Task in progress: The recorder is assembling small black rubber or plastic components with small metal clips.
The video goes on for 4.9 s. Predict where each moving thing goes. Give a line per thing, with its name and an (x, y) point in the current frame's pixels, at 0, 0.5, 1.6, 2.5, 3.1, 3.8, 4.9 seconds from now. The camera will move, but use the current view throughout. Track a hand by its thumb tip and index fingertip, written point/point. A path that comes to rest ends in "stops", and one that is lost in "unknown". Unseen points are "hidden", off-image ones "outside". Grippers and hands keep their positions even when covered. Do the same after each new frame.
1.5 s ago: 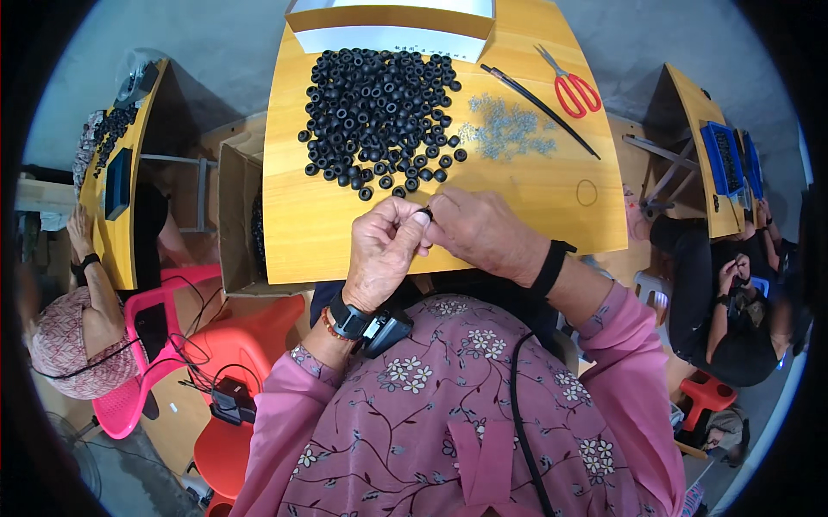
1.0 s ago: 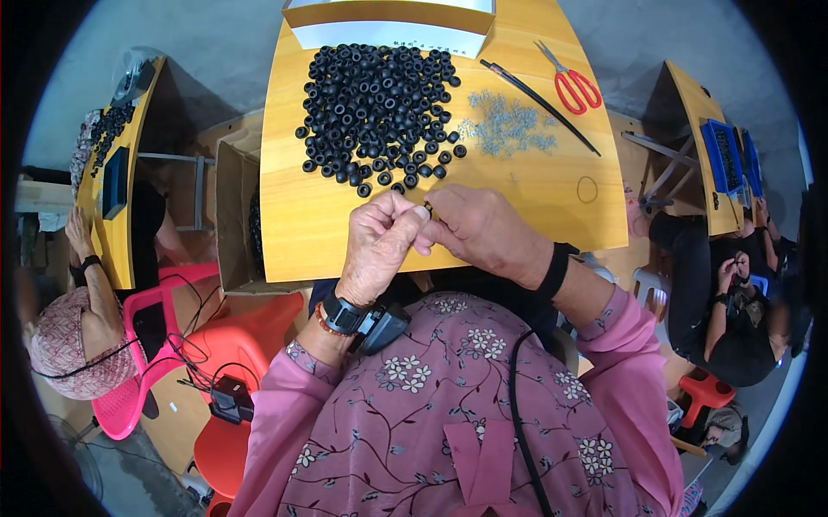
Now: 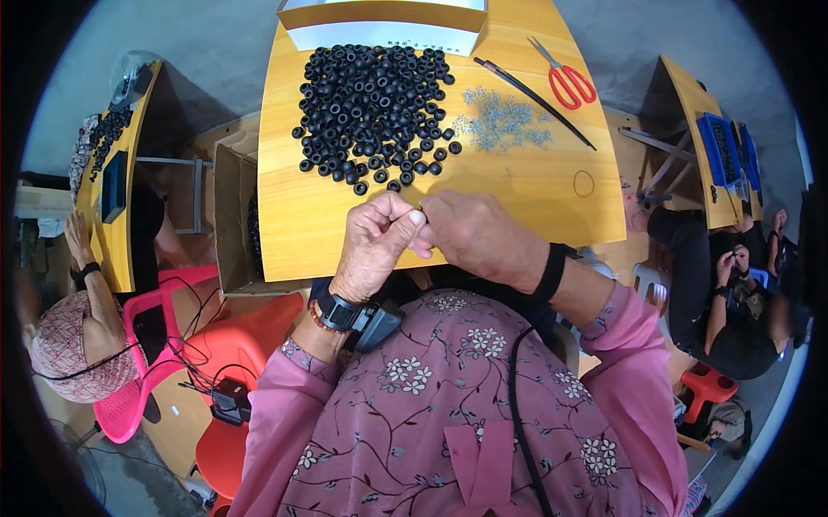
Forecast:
left hand: (418, 212)/(417, 223) (411, 208)/(419, 217) (407, 209)/(416, 211) (404, 203)/(417, 215) stops
right hand: (433, 237)/(440, 222) (431, 221)/(416, 205) (436, 206)/(421, 201) (433, 207)/(421, 202) (432, 205)/(423, 199) (431, 206)/(425, 197) (435, 201)/(425, 193)

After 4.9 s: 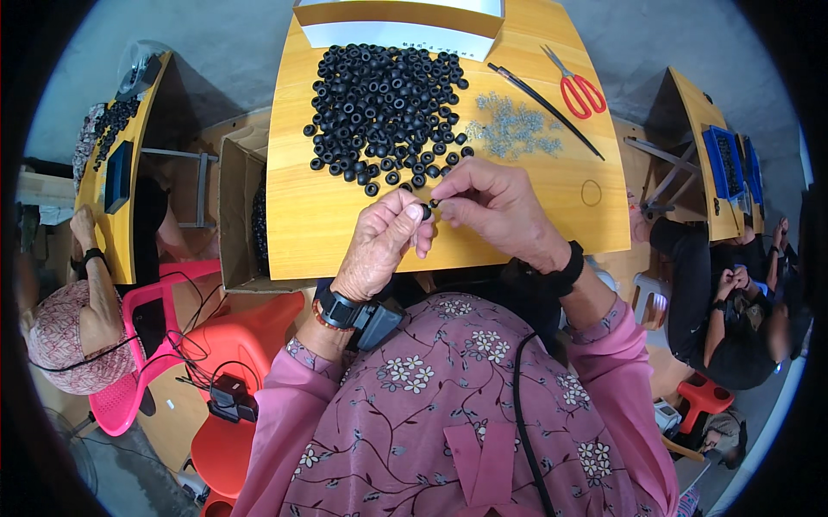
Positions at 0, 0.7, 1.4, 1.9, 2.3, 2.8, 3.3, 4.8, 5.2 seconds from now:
left hand: (417, 204)/(425, 217) (420, 207)/(428, 216) (424, 214)/(427, 216) stops
right hand: (447, 205)/(438, 197) (441, 205)/(436, 206) (435, 214)/(430, 209) (433, 220)/(429, 207) (437, 218)/(430, 208) (444, 212)/(437, 204) (439, 213)/(427, 208) (432, 236)/(448, 224) (431, 235)/(442, 218)

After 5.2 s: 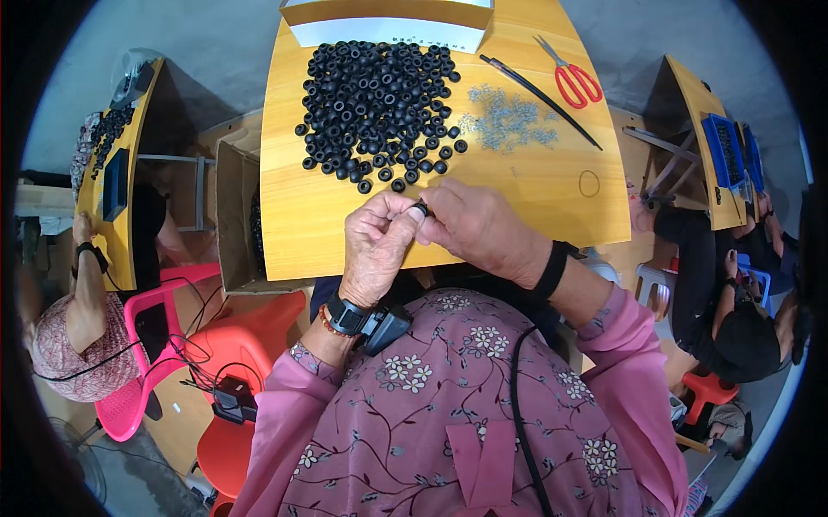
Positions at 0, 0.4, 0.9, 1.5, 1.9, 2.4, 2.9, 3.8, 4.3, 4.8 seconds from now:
right hand: (425, 231)/(435, 213) (422, 227)/(436, 210) (419, 224)/(438, 213) (421, 223)/(433, 212) (429, 226)/(441, 211) (430, 211)/(427, 205) (426, 219)/(431, 215) (430, 204)/(422, 195) (438, 200)/(429, 194) (437, 199)/(429, 192)

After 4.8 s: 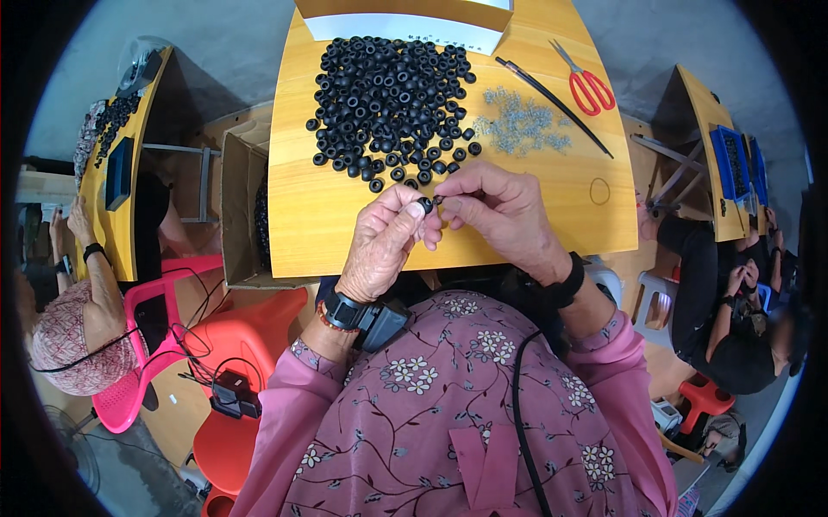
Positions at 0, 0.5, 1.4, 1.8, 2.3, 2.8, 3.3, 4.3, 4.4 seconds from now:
black rubber ring: (424, 206) (428, 205) (430, 207) (430, 208) (434, 209) (433, 206) (438, 208) (442, 215) (442, 216)
left hand: (416, 203)/(426, 207) (418, 203)/(428, 207) (422, 208)/(427, 203) (421, 211)/(425, 201) (426, 206)/(428, 203) (427, 203)/(428, 201) (432, 209)/(437, 212) (441, 218)/(436, 225) (443, 219)/(436, 226)
right hand: (452, 201)/(444, 194) (446, 200)/(440, 194) (448, 202)/(436, 195) (449, 205)/(432, 192) (448, 210)/(424, 178) (433, 228)/(446, 206) (439, 228)/(458, 213) (449, 240)/(465, 225) (449, 241)/(465, 227)

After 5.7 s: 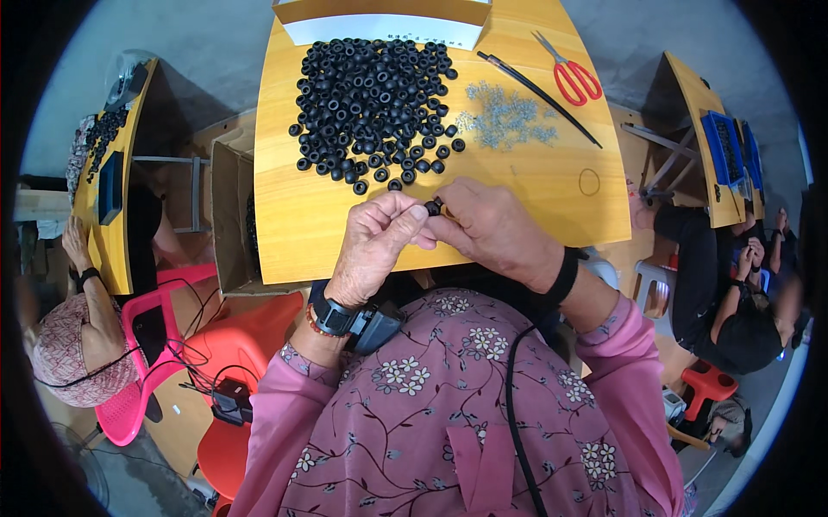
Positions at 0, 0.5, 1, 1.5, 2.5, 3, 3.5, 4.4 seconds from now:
black rubber ring: (431, 208) (428, 209) (427, 213) (419, 208) (368, 209) (343, 205) (350, 203) (395, 208)
small black plug insert: (437, 203) (431, 203) (429, 201) (426, 199) (411, 205) (390, 198) (390, 198) hidden
small black plug insert: hidden hidden hidden hidden hidden hidden (382, 159) (403, 197)
left hand: (419, 211)/(426, 219) (425, 213)/(426, 224) (426, 218)/(431, 225) (413, 207)/(424, 217) (357, 211)/(373, 212) (338, 207)/(352, 205) (343, 207)/(355, 204) (387, 212)/(402, 214)
right hand: (434, 231)/(451, 217) (438, 230)/(448, 221) (444, 232)/(450, 221) (440, 216)/(434, 198) (424, 206)/(418, 198) (406, 191)/(401, 180) (402, 162)/(402, 155) (415, 204)/(407, 192)

